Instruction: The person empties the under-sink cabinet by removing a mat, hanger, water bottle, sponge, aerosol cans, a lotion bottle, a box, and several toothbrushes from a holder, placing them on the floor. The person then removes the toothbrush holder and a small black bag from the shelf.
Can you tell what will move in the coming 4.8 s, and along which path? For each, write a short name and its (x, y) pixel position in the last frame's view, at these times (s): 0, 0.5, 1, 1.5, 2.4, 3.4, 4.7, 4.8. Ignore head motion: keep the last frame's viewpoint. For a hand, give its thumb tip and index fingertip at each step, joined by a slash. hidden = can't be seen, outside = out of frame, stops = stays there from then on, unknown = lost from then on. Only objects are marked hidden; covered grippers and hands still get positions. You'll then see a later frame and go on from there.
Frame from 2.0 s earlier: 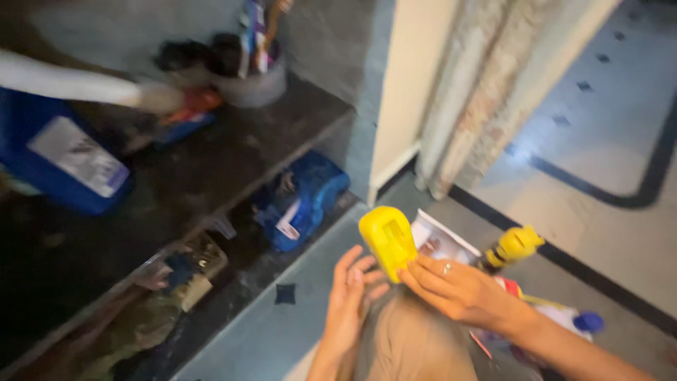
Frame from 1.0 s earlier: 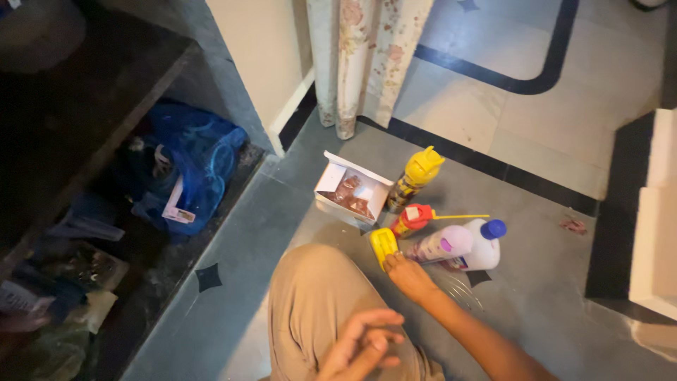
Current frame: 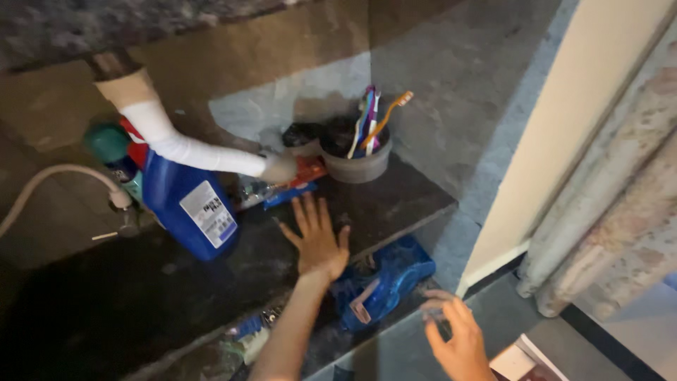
orange toothbrush: (385, 120) (385, 120) (425, 167) (540, 370) outside hidden hidden hidden
purple and white toothbrush: (372, 122) (372, 122) (372, 122) (372, 122) (372, 122) (372, 122) (383, 99) (399, 95)
left hand: (347, 226)/(321, 194) (356, 226)/(334, 196) (356, 241)/(338, 205) outside/(356, 358) outside outside (340, 356)/(346, 331) (352, 357)/(355, 337)
right hand: (426, 315)/(426, 302) (382, 160)/(378, 131) (416, 184)/(415, 161) outside outside outside (377, 128)/(387, 121) (386, 132)/(393, 122)

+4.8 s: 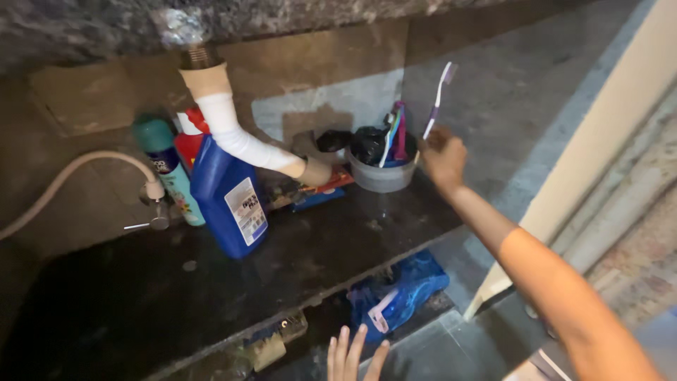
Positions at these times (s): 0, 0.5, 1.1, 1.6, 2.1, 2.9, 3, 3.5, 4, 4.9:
purple and white toothbrush: (437, 106) (529, 344) outside hidden hidden hidden hidden hidden outside outside
white toothbrush: (387, 144) (387, 144) (387, 144) (387, 144) (387, 144) (392, 141) (393, 141) (497, 201) outside outside
left hand: (380, 357)/(385, 337) outside/(443, 368) outside/(392, 364) outside/(416, 358) (385, 252)/(384, 230) (364, 242)/(362, 210) (365, 243)/(363, 210) (361, 277)/(388, 256) outside/(379, 374) outside/(392, 380)
right hand: (421, 141)/(428, 132) (524, 367)/(524, 344) outside outside (440, 230)/(445, 192) (391, 151)/(399, 150) (390, 158)/(397, 155) (477, 243)/(476, 229) outside outside

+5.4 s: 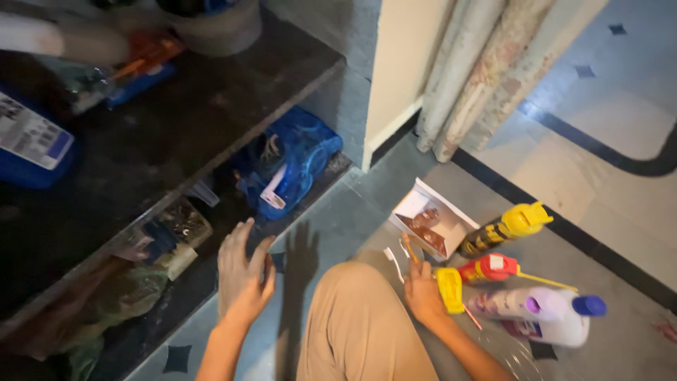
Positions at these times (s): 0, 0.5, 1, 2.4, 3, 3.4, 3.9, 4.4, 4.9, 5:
blue and green toothbrush: outside outside outside (384, 185) (420, 254) (411, 261) (408, 268) stops
left hand: (268, 259)/(269, 236) (234, 145)/(203, 112) (245, 140)/(207, 104) (253, 267)/(246, 239) (285, 282)/(279, 251) (284, 287)/(278, 256) (278, 285)/(270, 255) (209, 149)/(174, 115) (197, 140)/(160, 101) (197, 142)/(158, 103)
right hand: (407, 280)/(411, 260) (313, 95)/(306, 72) (265, 3)/(266, 1) (390, 181)/(388, 174) (418, 249)/(421, 243) (409, 264)/(413, 259) (412, 255)/(418, 247) (364, 110)/(364, 102) (272, 16)/outside (271, 16)/outside

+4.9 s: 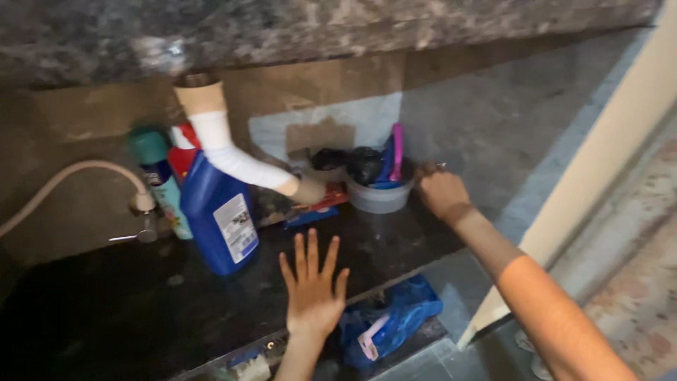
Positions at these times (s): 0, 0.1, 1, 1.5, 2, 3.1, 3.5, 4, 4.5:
pink scrub brush: (398, 153) (398, 153) (397, 152) (396, 134) (471, 221) outside outside outside outside
left hand: (344, 270)/(332, 235) (344, 272)/(331, 236) (348, 270)/(325, 237) (345, 264)/(319, 233) (345, 300)/(352, 277) outside outside outside (370, 283)/(363, 249)
right hand: (423, 187)/(421, 174) (422, 187)/(418, 171) (400, 173)/(391, 157) (406, 151)/(402, 141) (473, 237)/(471, 215) outside outside outside (456, 281)/(450, 269)

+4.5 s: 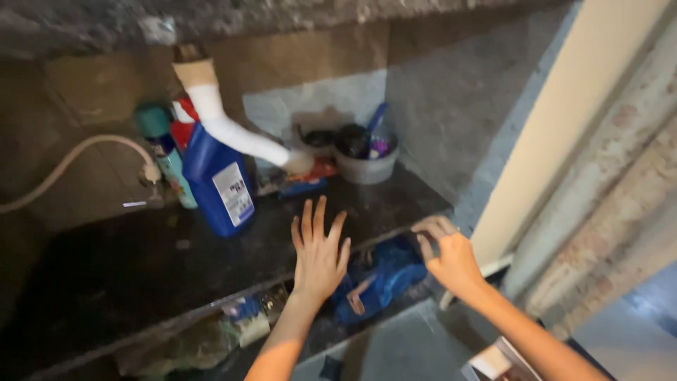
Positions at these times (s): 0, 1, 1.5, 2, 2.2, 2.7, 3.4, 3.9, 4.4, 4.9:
blue scrub brush: (376, 123) (372, 121) (401, 105) (438, 235) (462, 330) outside outside outside stops
left hand: (348, 241)/(342, 212) (340, 230)/(335, 200) (341, 224)/(337, 194) (336, 337)/(350, 301) (302, 377)/(317, 344) outside outside outside outside outside
right hand: (422, 240)/(417, 229) (368, 143)/(359, 133) (408, 107)/(411, 105) (461, 248)/(445, 243) (475, 347)/(459, 335) outside outside outside outside outside

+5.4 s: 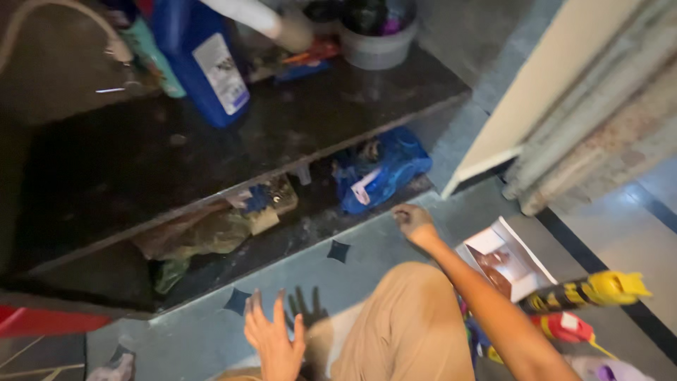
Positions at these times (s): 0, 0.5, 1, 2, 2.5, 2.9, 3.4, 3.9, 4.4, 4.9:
small black plastic bag: (365, 15) (365, 15) (365, 15) (365, 15) outside (463, 164) (517, 308) (491, 375) hidden hidden
left hand: (300, 316)/(281, 290) (349, 279)/(337, 248) (371, 318)/(388, 275) (326, 117)/(320, 92) (326, 116)/(318, 89) (394, 152)/(389, 121) (523, 356)/(493, 293) outside (497, 317)/(488, 279) (382, 120)/(371, 77)
right hand: (399, 214)/(394, 211) (378, 205)/(376, 195) (387, 32)/(383, 25) (365, 26)/outside outside (483, 177)/(483, 169) (526, 329)/(533, 320) outside (504, 284)/(501, 273) (431, 108)/(437, 82)

